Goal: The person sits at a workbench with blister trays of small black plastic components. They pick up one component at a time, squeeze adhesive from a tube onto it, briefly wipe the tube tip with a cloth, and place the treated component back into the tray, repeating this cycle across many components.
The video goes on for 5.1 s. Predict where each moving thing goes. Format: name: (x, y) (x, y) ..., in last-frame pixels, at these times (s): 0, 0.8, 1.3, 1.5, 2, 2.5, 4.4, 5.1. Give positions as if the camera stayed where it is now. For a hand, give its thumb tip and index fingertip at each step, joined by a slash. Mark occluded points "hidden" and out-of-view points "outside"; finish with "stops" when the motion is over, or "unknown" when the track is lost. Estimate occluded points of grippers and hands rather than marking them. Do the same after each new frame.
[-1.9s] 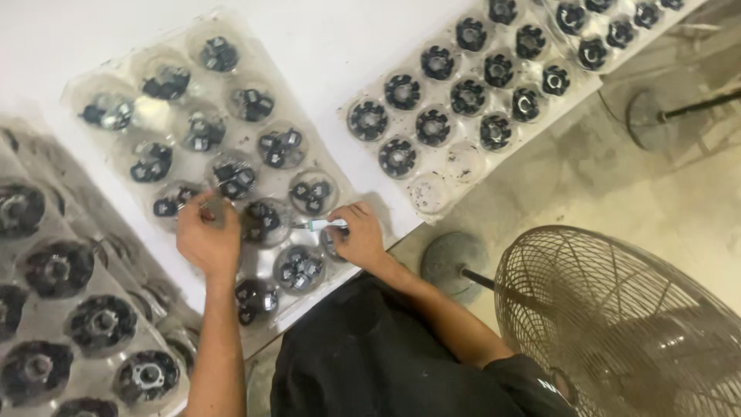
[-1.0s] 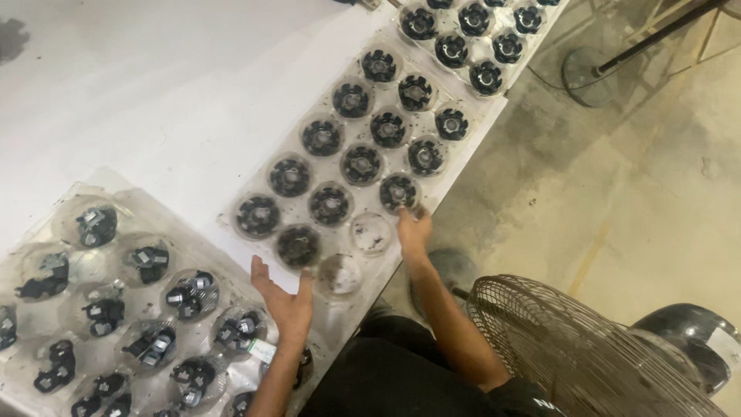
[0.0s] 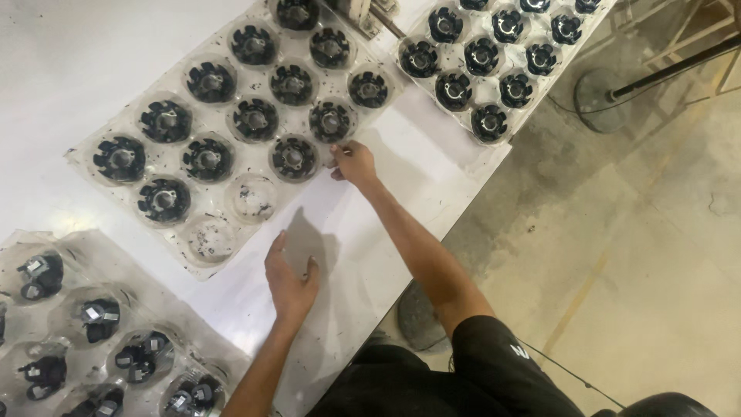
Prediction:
partly filled clear tray of black rings: (255, 119) (251, 109) (240, 97) (240, 97) (240, 97) (240, 97) (240, 97) (216, 93)
full clear tray of black rings: (500, 46) (498, 53) (427, 128) (385, 181) (364, 204) (358, 208) outside outside
left hand: (311, 261)/(280, 235) (320, 157)/(329, 117) (296, 234)/(269, 215) (292, 291)/(289, 284) (287, 302)/(272, 295) (287, 302)/(266, 289) outside outside
right hand: (327, 141)/(331, 151) (447, 131)/(445, 125) (365, 239)/(356, 229) (319, 306)/(313, 295) (397, 143)/(399, 129) (467, 90)/(475, 86) unknown

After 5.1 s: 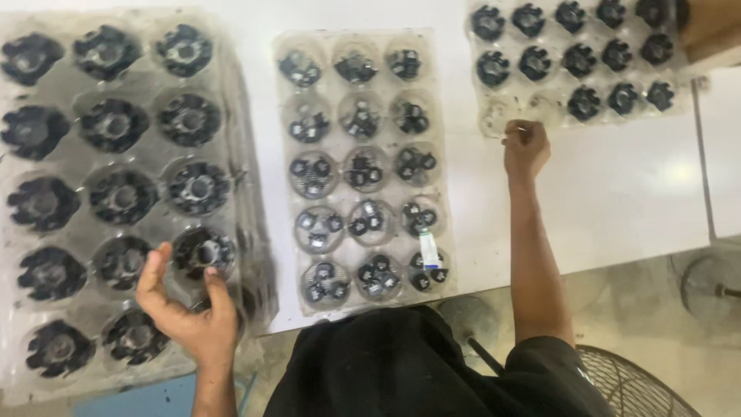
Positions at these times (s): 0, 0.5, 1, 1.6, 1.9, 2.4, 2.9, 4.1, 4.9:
white adhesive tube: (428, 249) (428, 249) (428, 249) (428, 249) (428, 249) (424, 248) (427, 237) (69, 304) outside
partly filled clear tray of black rings: (578, 60) (563, 63) (554, 77) (580, 162) (563, 157) stops
left hand: (210, 272)/(155, 257) (350, 260)/(336, 240) (396, 265)/(387, 243) (344, 294)/(329, 274) (331, 291)/(316, 271) (333, 286)/(324, 263) (326, 290)/(318, 267) outside outside
right hand: (511, 120)/(516, 121) (622, 104)/(601, 116) (594, 127)/(580, 134) (617, 207)/(606, 218) (615, 207)/(620, 211) (413, 251)/(433, 234) (424, 240)/(444, 225) (155, 290)/(145, 259) outside

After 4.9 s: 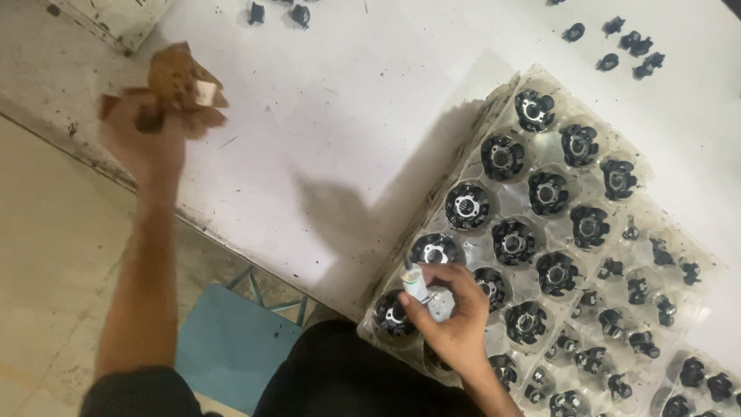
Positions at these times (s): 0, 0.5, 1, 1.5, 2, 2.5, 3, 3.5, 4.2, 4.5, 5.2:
white adhesive tube: (416, 284) (453, 333) outside outside outside outside outside outside outside outside outside
stained orange cloth: (179, 90) (405, 241) (440, 324) outside (465, 405) (459, 397) (464, 389) (470, 385) (482, 383) (484, 383) outside
left hand: (174, 104)/(169, 94) (383, 279)/(385, 255) (438, 356)/(434, 332) outside/(450, 409) (461, 414)/(453, 399) (453, 410)/(447, 396) (454, 401)/(450, 389) (460, 397)/(457, 386) (471, 393)/(471, 384) (473, 391)/(472, 381) outside/(499, 403)
right hand: (406, 297)/(421, 271) (426, 318)/(446, 292) (468, 404)/(485, 383) (501, 395)/(504, 371) outside/(471, 405) outside outside outside outside outside outside

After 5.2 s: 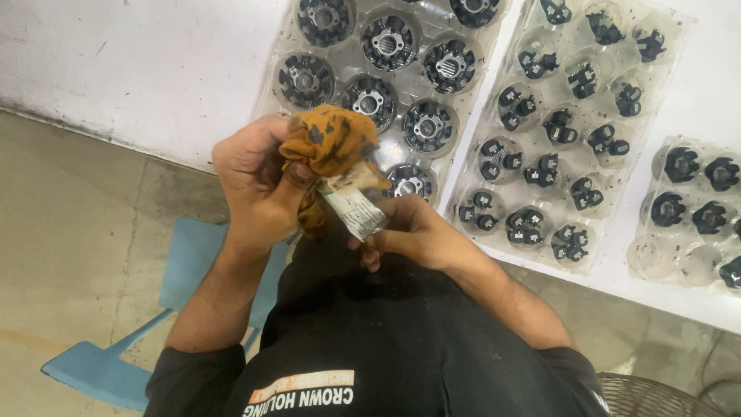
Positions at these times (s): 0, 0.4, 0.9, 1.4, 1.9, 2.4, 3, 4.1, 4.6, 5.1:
white adhesive tube: (354, 210) (371, 220) (373, 224) (393, 227) (409, 263) (400, 277) (407, 208) (236, 179) (230, 115) (227, 106)
stained orange cloth: (330, 146) (345, 161) (348, 155) (386, 159) (421, 176) (409, 192) (351, 214) (127, 81) (67, 69) (79, 79)
left hand: (310, 160)/(312, 136) (329, 170)/(329, 148) (334, 159)/(338, 142) (378, 157)/(373, 154) (401, 168)/(413, 159) (391, 178)/(401, 166) (352, 206)/(329, 198) (173, 127)/(176, 105) (133, 98)/(125, 98) (167, 115)/(134, 122)
right hand: (371, 242)/(356, 239) (399, 235)/(369, 244) (391, 258)/(376, 228) (398, 266)/(413, 263) (390, 328)/(395, 318) (383, 351)/(381, 311) (406, 216)/(414, 181) (243, 158)/(223, 153) (236, 116)/(222, 93) (235, 114)/(239, 92)

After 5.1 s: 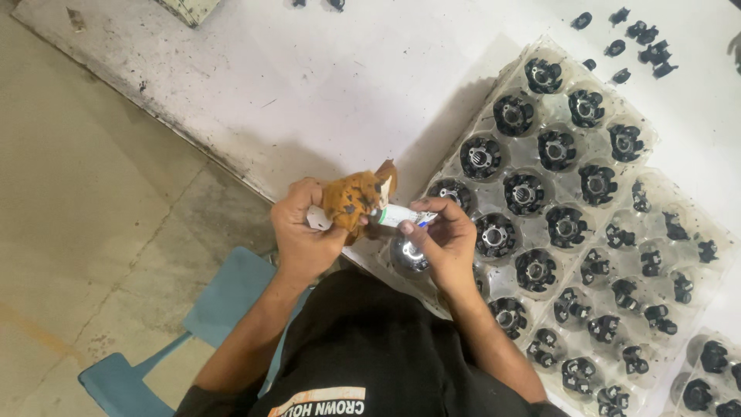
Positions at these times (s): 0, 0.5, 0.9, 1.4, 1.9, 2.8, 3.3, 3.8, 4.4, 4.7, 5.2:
white adhesive tube: (401, 217) (386, 192) (405, 196) (476, 224) (597, 371) outside outside outside outside outside outside
stained orange cloth: (354, 199) (267, 158) (135, 19) (146, 61) stops
small black plastic component: hidden hidden hidden hidden hidden hidden (604, 276) (658, 301) outside outside outside
left hand: (358, 214)/(333, 213) (237, 129)/(223, 130) (138, 2)/outside (380, 130)/(378, 83) (544, 264)/(530, 263) (592, 270)/(609, 274) (601, 275)/(596, 273) (656, 313)/(669, 289) outside/(713, 402) outside/(723, 415) outside
right hand: (406, 226)/(416, 210) (391, 201)/(396, 186) (417, 202)/(416, 191) (490, 237)/(487, 222) (605, 390)/(612, 376) outside outside outside outside outside outside

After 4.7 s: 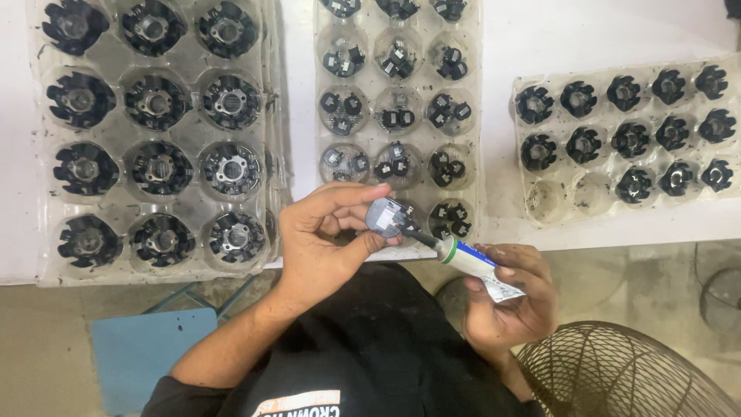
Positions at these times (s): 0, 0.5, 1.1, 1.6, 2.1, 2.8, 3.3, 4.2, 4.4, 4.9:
white adhesive tube: (475, 264) (465, 275) (465, 275) (482, 269) (467, 261) (526, 252) (524, 258) (350, 170) (262, 170) (164, 186)
small black plastic component: (388, 217) (392, 223) (390, 220) (405, 232) (400, 229) (383, 102) (391, 104) hidden hidden hidden
left hand: (383, 233)/(383, 190) (390, 237)/(393, 196) (388, 237)/(389, 193) (400, 250)/(409, 209) (392, 243)/(405, 209) (383, 117)/(381, 88) (381, 106)/(396, 91) (107, 220)/(54, 196) outside outside
right hand: (469, 271)/(503, 269) (461, 275)/(485, 285) (462, 277)/(483, 288) (478, 270)/(509, 279) (461, 261)/(489, 273) (522, 260)/(552, 265) (522, 268)/(549, 272) (358, 181)/(379, 166) (270, 183)/(289, 164) (172, 194)/(177, 182)

